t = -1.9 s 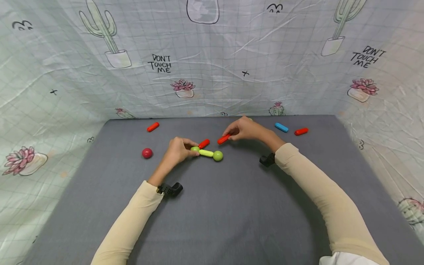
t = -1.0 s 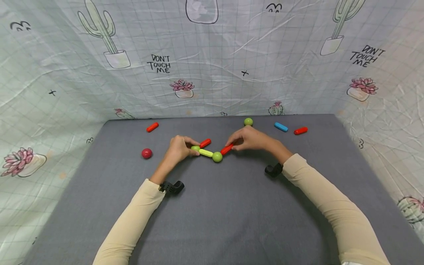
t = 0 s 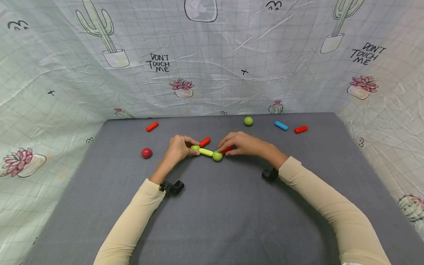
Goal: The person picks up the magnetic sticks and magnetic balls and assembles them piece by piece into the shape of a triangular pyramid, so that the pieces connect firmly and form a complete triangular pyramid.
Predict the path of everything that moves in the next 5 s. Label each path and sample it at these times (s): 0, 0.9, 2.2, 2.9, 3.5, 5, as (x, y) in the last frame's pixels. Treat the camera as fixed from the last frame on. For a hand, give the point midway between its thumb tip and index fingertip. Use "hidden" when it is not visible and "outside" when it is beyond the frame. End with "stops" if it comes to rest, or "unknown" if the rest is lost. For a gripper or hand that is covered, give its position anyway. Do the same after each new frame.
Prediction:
green magnetic ball: (217, 156) (226, 149) stops
yellow-green magnetic stick: (206, 152) (215, 151) stops
red magnetic stick: (227, 150) (224, 139) (218, 142) stops
right hand: (221, 154) (222, 149) (222, 151) (223, 152) (223, 153) (234, 138)

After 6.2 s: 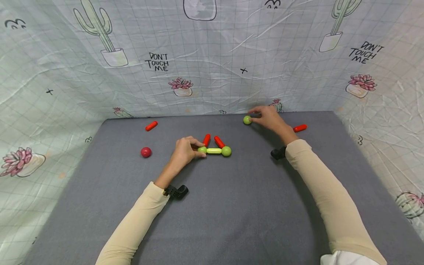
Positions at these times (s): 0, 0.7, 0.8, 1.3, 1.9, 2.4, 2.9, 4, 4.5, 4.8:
green magnetic ball: (247, 120) (247, 120) (247, 121) (245, 119) (238, 120) (231, 122) (219, 128) (214, 131) stops
right hand: (248, 116) (244, 119) (244, 119) (242, 119) (235, 121) (228, 122) (216, 129) (211, 132) (213, 131) (221, 137)

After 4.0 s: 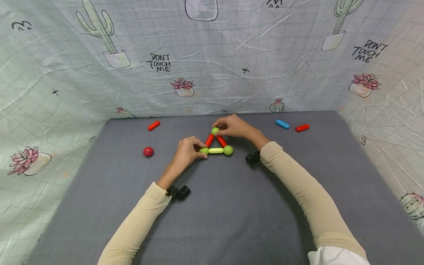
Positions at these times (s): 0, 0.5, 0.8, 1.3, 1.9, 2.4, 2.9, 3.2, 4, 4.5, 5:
blue magnetic stick: (282, 124) (282, 124) (282, 124) (282, 124) (282, 124) (279, 123) (279, 123) (278, 123) (263, 132) (251, 137) (242, 139)
right hand: (212, 132) (214, 131) (222, 137) (229, 149) (251, 130) (277, 121) (279, 122) (278, 123) (263, 132) (251, 139) (242, 141)

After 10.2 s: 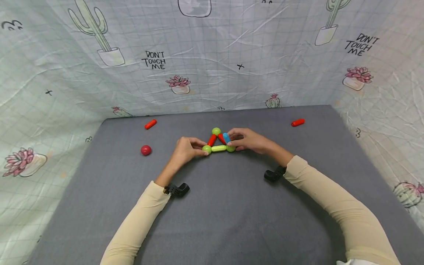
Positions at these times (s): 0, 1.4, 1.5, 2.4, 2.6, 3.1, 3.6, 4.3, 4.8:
red magnetic stick: (150, 124) (152, 124) (153, 125) (154, 123) (155, 122) (176, 117) (203, 121) (217, 130) (218, 131)
left hand: (206, 150) (149, 121) (149, 122) (151, 125) (153, 122) (174, 116) (201, 121) (215, 129) (218, 132)

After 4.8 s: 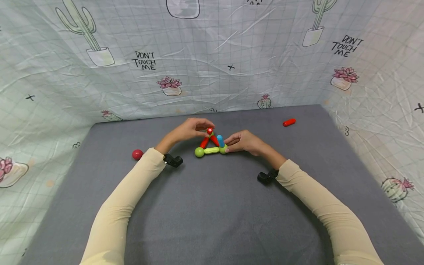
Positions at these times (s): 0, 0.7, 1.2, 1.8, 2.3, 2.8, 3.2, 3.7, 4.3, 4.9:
green magnetic ball: (199, 152) (199, 152) (199, 152) (199, 152) (199, 153) (200, 151) (200, 152) (201, 152) (208, 154) (217, 154)
green magnetic ball: (223, 149) (223, 149) (223, 149) (223, 148) (222, 149) (224, 150) (224, 150) (224, 148) (224, 138) (224, 134)
yellow-green magnetic stick: (211, 150) (211, 150) (211, 150) (211, 150) (211, 150) (212, 150) (212, 150) (212, 149) (216, 146) (220, 143)
green magnetic ball: (209, 135) (209, 135) (209, 135) (209, 135) (207, 134) (208, 133) (209, 133) (209, 133) (201, 135) (200, 139)
blue magnetic stick: (221, 141) (221, 141) (221, 141) (221, 141) (220, 140) (217, 140) (218, 140) (219, 140) (219, 133) (219, 130)
left hand: (210, 132) (211, 134) (211, 135) (209, 132) (197, 147) (200, 151) (201, 152) (201, 152) (198, 135) (201, 140)
right hand: (223, 147) (224, 147) (224, 147) (223, 147) (221, 144) (219, 145) (220, 145) (221, 145) (223, 136) (228, 130)

